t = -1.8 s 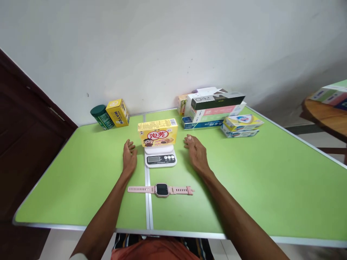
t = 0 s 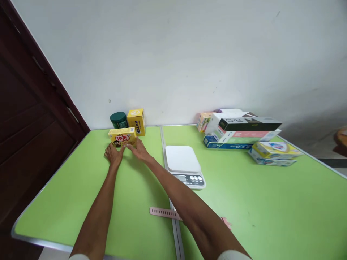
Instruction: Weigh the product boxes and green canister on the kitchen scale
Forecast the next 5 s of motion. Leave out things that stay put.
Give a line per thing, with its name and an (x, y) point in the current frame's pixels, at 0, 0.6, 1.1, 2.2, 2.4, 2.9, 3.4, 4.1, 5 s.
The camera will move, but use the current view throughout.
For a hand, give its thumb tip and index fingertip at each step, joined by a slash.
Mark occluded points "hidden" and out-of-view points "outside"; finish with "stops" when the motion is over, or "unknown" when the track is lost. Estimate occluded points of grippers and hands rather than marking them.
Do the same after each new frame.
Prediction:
yellow and white soap box pack: (274, 153) (274, 153) (274, 153) (265, 171) (263, 188) (263, 187) (187, 154) (183, 155) (189, 153)
left hand: (123, 145)/(112, 143) (130, 149)/(129, 140) (130, 147)/(128, 139) (265, 196)/(242, 168) (270, 211)/(246, 173) (252, 203)/(243, 188) (181, 164)/(177, 156) (161, 152)/(156, 151) (186, 162)/(183, 151)

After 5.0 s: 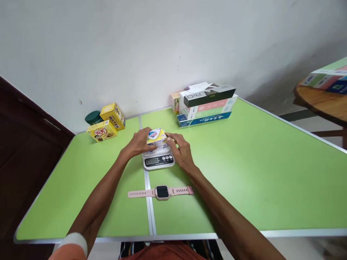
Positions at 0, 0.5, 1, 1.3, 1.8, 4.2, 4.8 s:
yellow and white soap box pack: (157, 138) (132, 128) (126, 129) (126, 128) (125, 130) (120, 131) (120, 131)
long black and white box: (209, 95) (209, 95) (209, 95) (209, 95) (209, 95) (215, 104) (212, 107)
left hand: (157, 147)/(154, 137) (133, 135)/(129, 127) (125, 135)/(124, 127) (124, 135)/(123, 128) (124, 136)/(124, 127) (198, 101)/(204, 106) unknown
right hand: (170, 138)/(165, 134) (165, 140)/(164, 135) (168, 140)/(167, 138) (163, 131)/(161, 130) (128, 126)/(128, 130) (245, 95)/(235, 103) (239, 103)/(235, 98)

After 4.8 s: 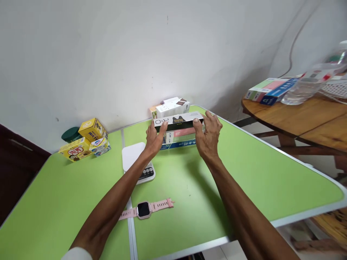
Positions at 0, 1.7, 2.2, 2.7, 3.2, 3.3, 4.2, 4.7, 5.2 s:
long black and white box: (178, 121) (88, 167) (82, 166) stops
pink toothpaste box: (182, 133) (182, 133) (182, 133) (182, 133) (182, 133) (182, 133) (182, 133) (184, 127) (136, 145)
right hand: (196, 118)/(195, 113) (96, 167)/(102, 159) (89, 168)/(92, 158) (93, 161)/(99, 150) (92, 165)/(102, 152) (92, 165)/(101, 152) (173, 134)/(179, 123) (206, 124)/(205, 120) (154, 149)/(153, 138)

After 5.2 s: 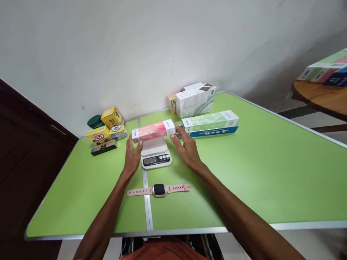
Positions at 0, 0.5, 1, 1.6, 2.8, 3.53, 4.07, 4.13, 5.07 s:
pink toothpaste box: (153, 131) (151, 140) (151, 140) (116, 140) (100, 146) stops
light green toothpaste box: (210, 121) (210, 121) (210, 121) (210, 121) (210, 121) (206, 118) (150, 140) (150, 140) (151, 143)
left hand: (142, 140)/(134, 132) (127, 148)/(127, 144) (131, 150)/(128, 144) (103, 149)/(104, 146) (103, 149)/(91, 146) (195, 122)/(182, 116) (139, 149)/(133, 142) (137, 150)/(133, 143) (137, 154)/(132, 144)
right hand: (172, 135)/(172, 125) (175, 137)/(172, 140) (173, 138)/(170, 137) (126, 141)/(129, 136) (227, 118)/(233, 109) (229, 114)/(227, 113) (165, 142)/(166, 135) (167, 141)/(167, 136) (166, 147)/(167, 138)

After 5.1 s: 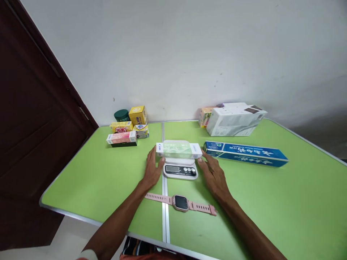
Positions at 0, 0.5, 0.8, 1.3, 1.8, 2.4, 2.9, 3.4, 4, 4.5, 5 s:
light green toothpaste box: (179, 150) (131, 133) (120, 133) stops
blue toothpaste box: (245, 154) (245, 154) (245, 154) (245, 154) (245, 154) (239, 143) (177, 147) (176, 148) (177, 149) (137, 131) (117, 128)
left hand: (162, 157)/(156, 146) (119, 135)/(115, 131) (111, 133)/(105, 131) (116, 136)/(100, 133) (217, 148)/(193, 136) (225, 135)/(197, 131) (159, 146)/(148, 141) unknown
right hand: (199, 159)/(197, 150) (146, 136)/(146, 132) unknown

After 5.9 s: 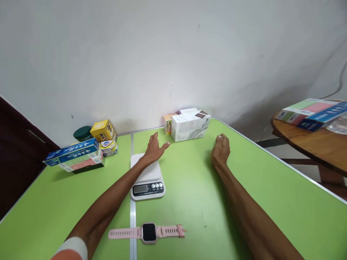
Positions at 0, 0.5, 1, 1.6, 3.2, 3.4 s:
large white box with brown squares: (190, 126) (180, 132) (167, 141) (143, 154) (77, 173) (73, 177)

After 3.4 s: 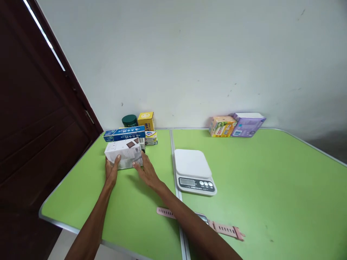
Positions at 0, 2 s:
large white box with brown squares: (124, 154) (133, 148)
orange tissue pack: (223, 126) (244, 146)
purple and white pack: (248, 124) (284, 144)
left hand: (119, 154)/(114, 150) (245, 156)/(232, 141)
right hand: (131, 164)/(138, 148) (287, 143)/(276, 144)

